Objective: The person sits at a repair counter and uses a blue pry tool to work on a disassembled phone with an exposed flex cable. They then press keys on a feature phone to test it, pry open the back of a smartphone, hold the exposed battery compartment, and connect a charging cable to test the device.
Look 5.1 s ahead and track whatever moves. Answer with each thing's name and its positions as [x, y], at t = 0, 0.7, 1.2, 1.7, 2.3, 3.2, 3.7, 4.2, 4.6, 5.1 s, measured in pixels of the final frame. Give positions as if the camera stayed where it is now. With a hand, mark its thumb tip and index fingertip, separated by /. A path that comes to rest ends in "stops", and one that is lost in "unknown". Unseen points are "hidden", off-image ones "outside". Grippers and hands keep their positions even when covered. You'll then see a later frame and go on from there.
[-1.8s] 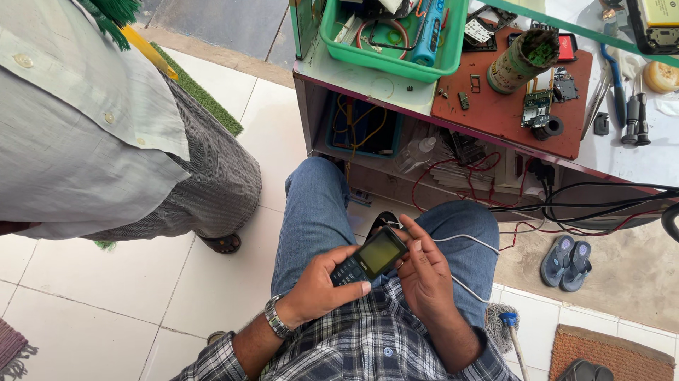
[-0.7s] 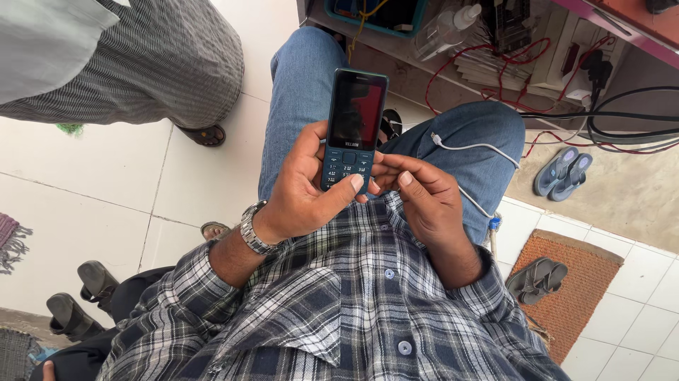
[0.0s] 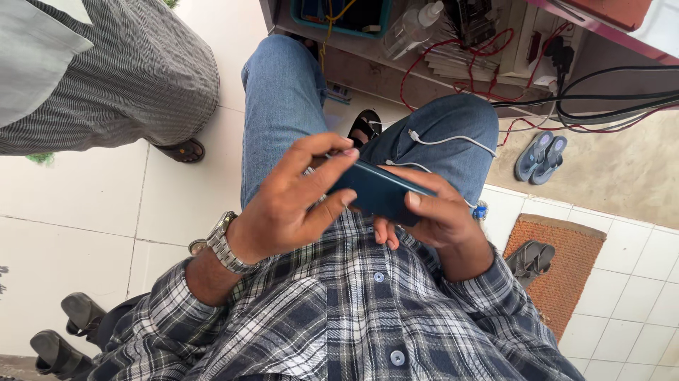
blue keypad feature phone: [384, 186] [377, 193] [374, 191] [351, 179] [318, 167] [333, 176] [356, 160] [374, 194] [363, 181] [334, 156]
blue phone back cover: [380, 195] [376, 197] [372, 195] [350, 182] [317, 170] [330, 180] [353, 163] [370, 196] [361, 184] [363, 183]
left hand: [353, 198]/[355, 159] [352, 194]/[357, 187] [354, 193]/[355, 184] [324, 188]/[330, 172] [303, 168]/[301, 152] [308, 170]/[314, 154] [322, 165]/[326, 153] [350, 181]/[354, 141] [334, 175]/[341, 142] [299, 132]/[299, 107]
right hand: [415, 193]/[372, 171] [401, 216]/[370, 177] [402, 214]/[365, 175] [370, 199]/[347, 167] [327, 160]/[312, 176] [343, 168]/[315, 178] [379, 163]/[339, 139] [385, 229]/[371, 156] [374, 219]/[369, 148] [349, 173]/[326, 119]

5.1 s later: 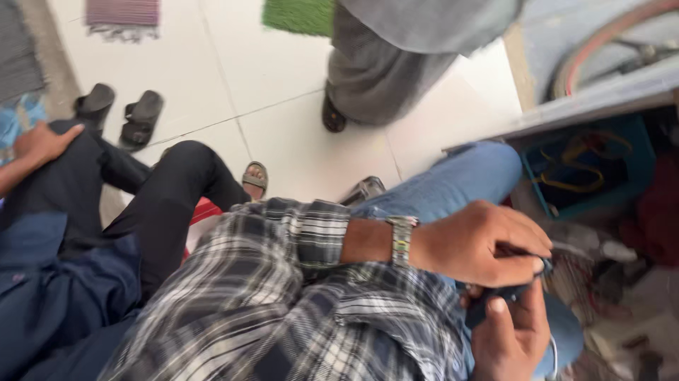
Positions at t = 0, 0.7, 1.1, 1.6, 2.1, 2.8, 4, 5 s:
blue keypad feature phone: [509, 288] [518, 319] [523, 325] [514, 330] [484, 325] [505, 331] [496, 313] [489, 309]
blue phone back cover: [504, 316] [513, 320] hidden hidden hidden [503, 332] hidden hidden
left hand: [530, 268]/[540, 258] [529, 305]/[548, 300] [531, 316]/[552, 313] [515, 320]/[535, 323] [487, 317]/[514, 316] [492, 313]/[516, 307] [503, 300]/[518, 298] [496, 295]/[518, 293]
right hand: [495, 300]/[509, 261] [472, 338]/[527, 296] [464, 345]/[531, 309] [453, 345]/[526, 317] [446, 347]/[504, 313] [473, 363]/[503, 309] [465, 335]/[504, 295] [466, 328]/[497, 290]

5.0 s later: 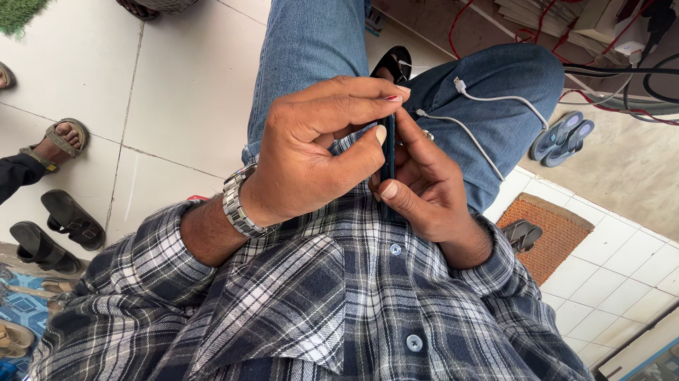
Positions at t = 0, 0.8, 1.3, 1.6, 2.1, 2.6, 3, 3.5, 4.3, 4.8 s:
blue keypad feature phone: [388, 148] [402, 135] [401, 134] [411, 160] [408, 155] [485, 193] [480, 217] [478, 226] [435, 191] [408, 176]
blue phone back cover: hidden hidden hidden [408, 164] [403, 160] [483, 200] [478, 225] [476, 233] [432, 198] [407, 180]
left hand: [375, 131]/[395, 105] [386, 140]/[403, 96] [392, 148]/[406, 95] [402, 142]/[411, 108] [404, 156]/[403, 119] [436, 202]/[424, 145] [424, 216]/[432, 167] [417, 239]/[424, 194] [428, 160]/[435, 141] [381, 166]/[393, 165]
right hand: [385, 188]/[396, 107] [385, 172]/[409, 105] [389, 170]/[410, 106] [414, 164]/[385, 136] [394, 181]/[393, 152] [489, 228]/[517, 188] [503, 262]/[527, 216] [493, 248]/[517, 215] [466, 219]/[442, 182] [426, 197]/[399, 157]

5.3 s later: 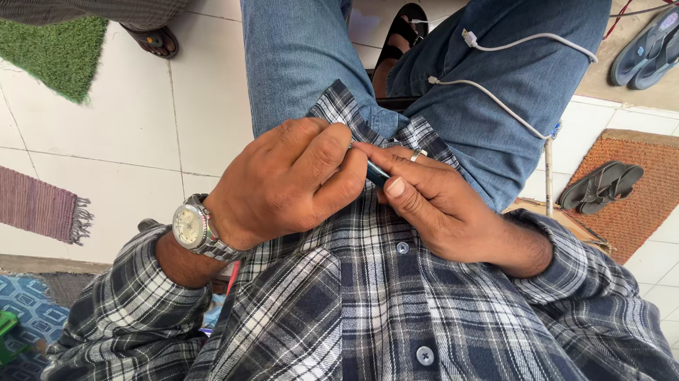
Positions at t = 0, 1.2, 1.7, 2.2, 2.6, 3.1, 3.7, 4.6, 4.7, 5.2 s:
blue keypad feature phone: [376, 174] [394, 185] [356, 136] [371, 131] [394, 129] [387, 169] [464, 172] [423, 97] [426, 100] [362, 177]
blue phone back cover: [375, 177] [393, 188] hidden hidden hidden hidden [452, 172] [413, 93] [418, 96] [357, 177]
left hand: [344, 158]/[350, 153] [363, 169]/[378, 164] [412, 214]/[438, 204] [428, 217]/[438, 212] [448, 237]/[465, 240] [427, 216]/[395, 126] [447, 286]/[517, 289] [371, 195]/[384, 157] [368, 197]/[378, 156] [344, 235]/[346, 111]
right hand: [390, 187]/[360, 145] [423, 168]/[360, 154] [477, 117]/[365, 157] [493, 105]/[378, 155] [476, 112]/[384, 137] [406, 202]/[406, 126] [487, 137]/[431, 101] [451, 72]/[435, 11] [443, 90]/[446, 13] [369, 201]/[363, 101]

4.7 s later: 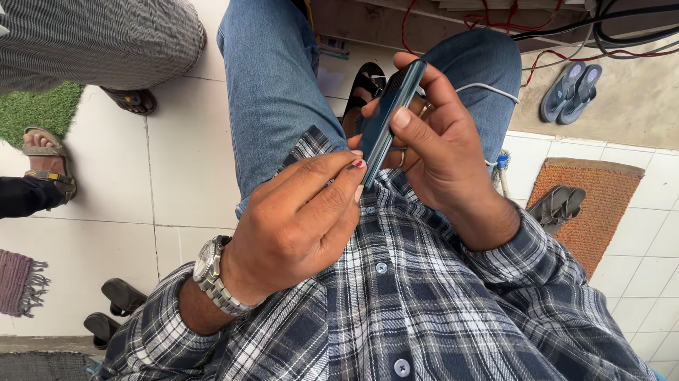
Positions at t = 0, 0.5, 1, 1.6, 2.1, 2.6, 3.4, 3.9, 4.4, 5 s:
blue keypad feature phone: [390, 122] [346, 188] [336, 198] [329, 216] [334, 201] [357, 169] [385, 169] [417, 166] [440, 158] [378, 155]
blue phone back cover: [384, 120] [342, 189] [330, 199] [325, 218] [323, 205] [293, 188] [222, 26] hidden hidden hidden
black phone battery with yellow lettering: hidden hidden hidden hidden hidden [357, 187] [388, 182] [419, 178] [439, 173] [381, 175]
left hand: [355, 196]/[360, 162] [335, 238]/[332, 135] [329, 215]/[329, 154] [313, 187]/[317, 175] [319, 182]/[322, 147] [261, 146]/[293, 115] [226, 2]/outside unknown
right hand: [401, 115]/[397, 64] [353, 209]/[342, 129] [344, 237]/[333, 137] [337, 246]/[321, 153] [347, 228]/[324, 151] [379, 180]/[343, 138] [395, 176]/[376, 127] [425, 174]/[407, 134] [474, 154]/[429, 117] [426, 148]/[369, 129]

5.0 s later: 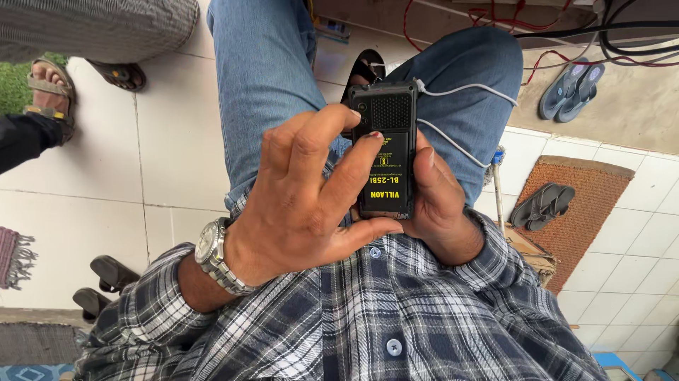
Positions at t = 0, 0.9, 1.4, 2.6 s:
blue keypad feature phone: [384, 151] [379, 140] [398, 156] [403, 156]
black phone battery with yellow lettering: [386, 173] [384, 198] [268, 159] [287, 161]
left hand: [395, 228]/[375, 138] [395, 222]/[377, 169] [236, 118]/[258, 143] [266, 136]/[301, 145]
right hand: [435, 147]/[375, 123] [428, 137]/[373, 132] [452, 148]/[373, 150] [461, 151]/[379, 159]

